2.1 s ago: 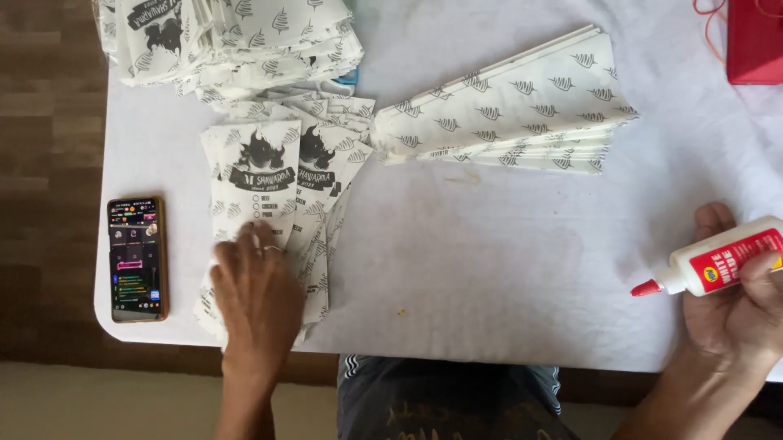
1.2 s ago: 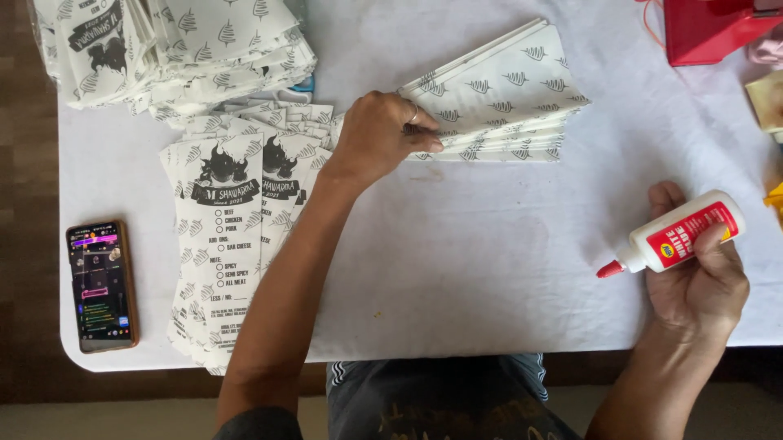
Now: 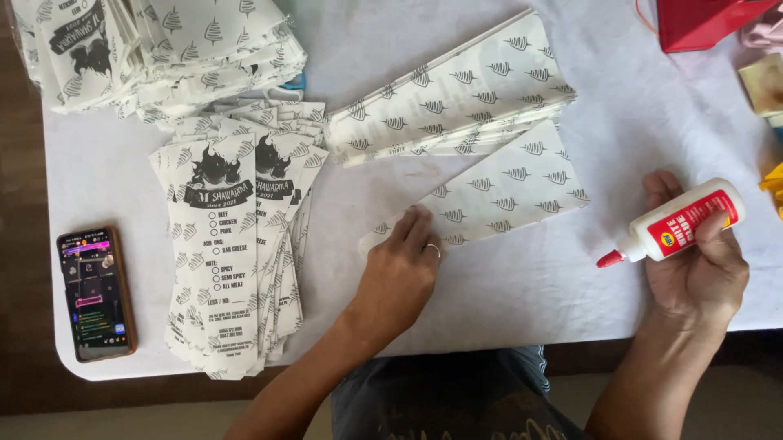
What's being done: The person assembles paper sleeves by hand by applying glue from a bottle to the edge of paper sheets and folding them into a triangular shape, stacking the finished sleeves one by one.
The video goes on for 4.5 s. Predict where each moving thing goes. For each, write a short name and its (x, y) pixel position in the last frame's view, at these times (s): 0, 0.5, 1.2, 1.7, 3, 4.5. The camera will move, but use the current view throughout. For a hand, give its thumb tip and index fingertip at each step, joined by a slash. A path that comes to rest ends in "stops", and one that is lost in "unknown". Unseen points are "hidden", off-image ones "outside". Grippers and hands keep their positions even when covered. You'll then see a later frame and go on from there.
white glue bottle with red tip: (680, 222) (717, 231) (568, 226) (707, 213) (576, 232) (699, 227)
left hand: (427, 238)/(424, 249) (438, 243)/(428, 237) (426, 224)/(423, 226) (423, 222)/(419, 227) (429, 246)/(430, 245) (439, 239)/(419, 213)
right hand: (718, 216)/(695, 189) (768, 224)/(749, 188) (560, 236)/(598, 226) (703, 208)/(720, 212) (586, 241)/(603, 222) (724, 226)/(715, 200)

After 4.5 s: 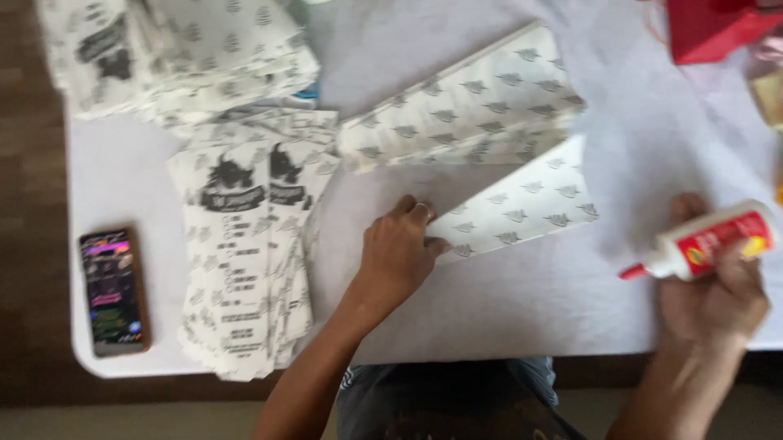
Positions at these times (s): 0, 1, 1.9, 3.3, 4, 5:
white glue bottle with red tip: (710, 242) (708, 244) (706, 242) (706, 243) (711, 243) (664, 232)
leaf-printed paper sleeve: (508, 205) (232, 235) stops
leaf-printed paper sleeve: (471, 95) (471, 95) (484, 86) (506, 197) (509, 197) (516, 197)
left hand: (447, 247)/(427, 222) (448, 150)/(433, 134) (450, 140)/(444, 129) (441, 237)/(448, 232) (435, 231)/(443, 236) (463, 235)/(445, 249)
right hand: (735, 242)/(726, 216) (740, 241)/(711, 210) (742, 239)/(713, 214) (736, 244)/(721, 208) (744, 244)/(722, 209) (689, 226)/(659, 200)

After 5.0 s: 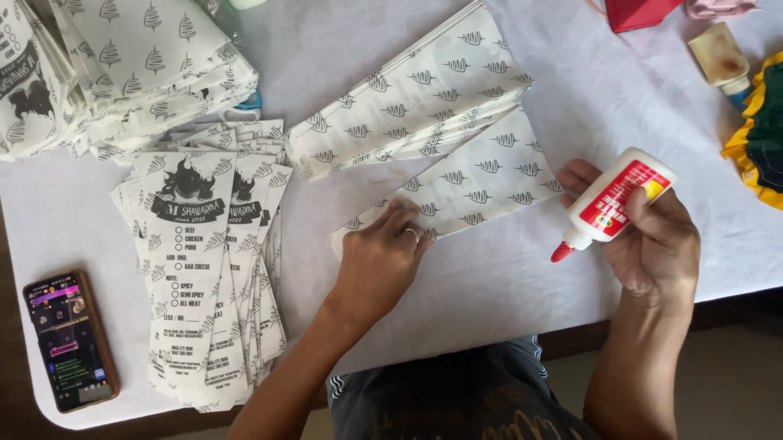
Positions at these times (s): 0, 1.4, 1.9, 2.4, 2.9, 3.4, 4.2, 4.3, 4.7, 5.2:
white glue bottle with red tip: (615, 199) (628, 192) (517, 212) (656, 186) (629, 185) (459, 232) (495, 261) (559, 240) (489, 263) (624, 220)
leaf-printed paper sleeve: (465, 186) (469, 187) (468, 179) (469, 185) (466, 186) (462, 179) (463, 186) (464, 187) (465, 184) (418, 181)
left hand: (424, 229)/(408, 246) (421, 214)/(409, 216) (417, 205)/(409, 201) (416, 206)/(409, 201) (415, 204)/(408, 198) (413, 194)/(411, 193) (422, 233)/(414, 212) (424, 239)/(399, 201) (419, 236)/(396, 196) (325, 222)/(336, 220)
right hand: (636, 191)/(607, 168) (632, 197)/(660, 167) (509, 222)/(542, 195) (647, 187)/(685, 182) (626, 182)/(665, 186) (454, 241)/(484, 216) (516, 250)/(504, 219) (580, 235)/(570, 202) (510, 254)/(484, 212) (654, 214)/(633, 185)

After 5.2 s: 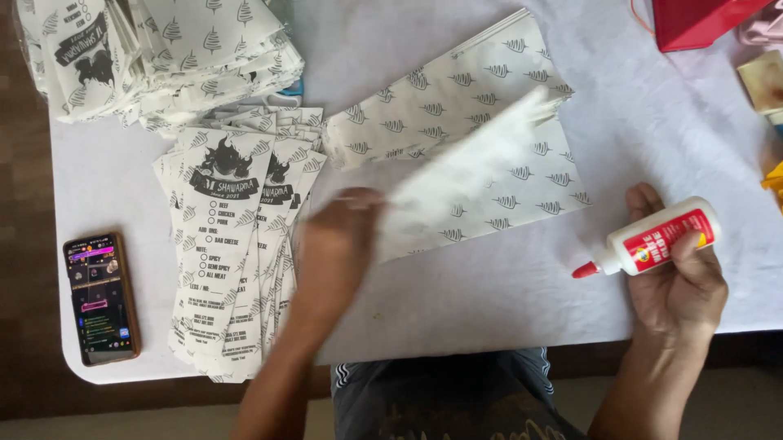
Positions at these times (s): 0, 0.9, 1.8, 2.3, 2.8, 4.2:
white glue bottle with red tip: (656, 238) (656, 239) (555, 223) (652, 215) (687, 205) (587, 247)
leaf-printed paper sleeve: (453, 177) (202, 245) stops
leaf-printed paper sleeve: (508, 199) (484, 192) stops
left hand: (356, 208)/(366, 208) (438, 238)/(434, 228) (424, 218)/(425, 220) (426, 215)/(423, 221) (426, 214)/(424, 219) (435, 233)/(425, 238)
right hand: (689, 234)/(669, 204) (693, 236)/(670, 205) (547, 234)/(584, 217) (646, 213)/(688, 233) (691, 200)/(721, 227) (607, 248)/(603, 210)

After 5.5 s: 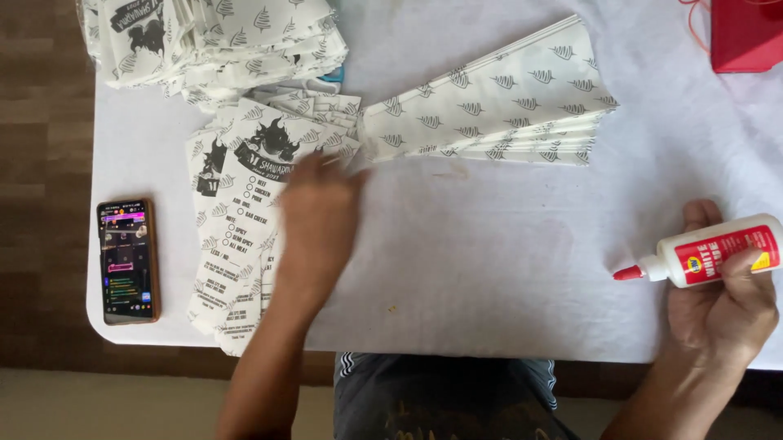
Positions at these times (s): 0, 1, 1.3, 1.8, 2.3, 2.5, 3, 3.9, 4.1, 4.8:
white glue bottle with red tip: (712, 253) (710, 250) (710, 250) (718, 252) (643, 230) (589, 230) (744, 224) (511, 236) (472, 242) (627, 241)
leaf-printed paper sleeve: (499, 86) (508, 85) (525, 181) (522, 181) (526, 181) (523, 179) (527, 184) (517, 183) (520, 178) (524, 183)
left hand: (373, 174)/(349, 178) (435, 138)/(440, 146) (452, 234)/(450, 241) (454, 247)/(444, 244) (445, 227)/(444, 231) (444, 222)/(444, 221) (444, 221)/(446, 218) (438, 201)/(439, 205) (437, 202)/(438, 204) (447, 237)/(445, 246)
right hand: (749, 246)/(727, 225) (750, 246)/(725, 219) (748, 247)/(727, 220) (757, 251)/(722, 221) (633, 234)/(663, 228) (571, 237)/(613, 228) (726, 213)/(779, 208) (498, 250)/(533, 234) (459, 260)/(490, 238) (642, 239)/(639, 209)

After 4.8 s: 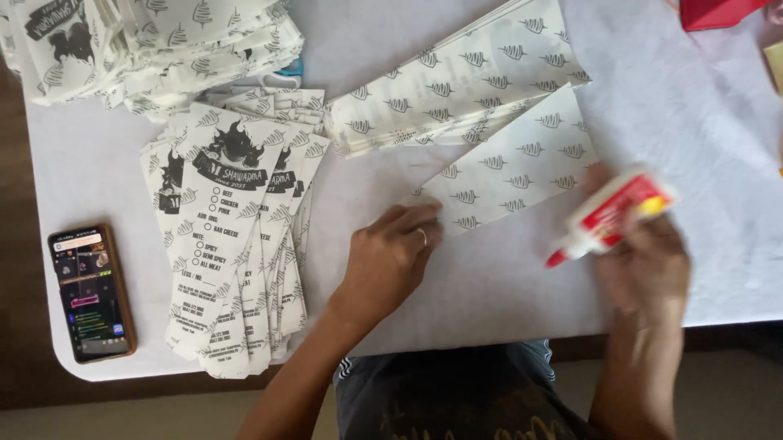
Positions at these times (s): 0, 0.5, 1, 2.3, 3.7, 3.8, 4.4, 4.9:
white glue bottle with red tip: (612, 213) (588, 213) (692, 203) (704, 198) (704, 198) (706, 200) (720, 200) (721, 201)
leaf-printed paper sleeve: (504, 165) (507, 163) (184, 134) (229, 205) stops
leaf-printed paper sleeve: (465, 71) (465, 71) (465, 71) (478, 61) (501, 155) stops
left hand: (431, 229)/(429, 237) (449, 215)/(425, 178) (107, 240)/(111, 196) (447, 117)/(436, 108) (429, 206)/(446, 209) (428, 204)/(445, 209) (423, 210)/(449, 203) (431, 205)/(452, 198)
right hand: (627, 210)/(620, 179) (606, 207)/(595, 185) (727, 193)/(724, 158) (733, 192)/(720, 164) (734, 194)/(720, 165) (741, 199)/(724, 167) (762, 201)/(734, 170) (763, 202)/(738, 171)

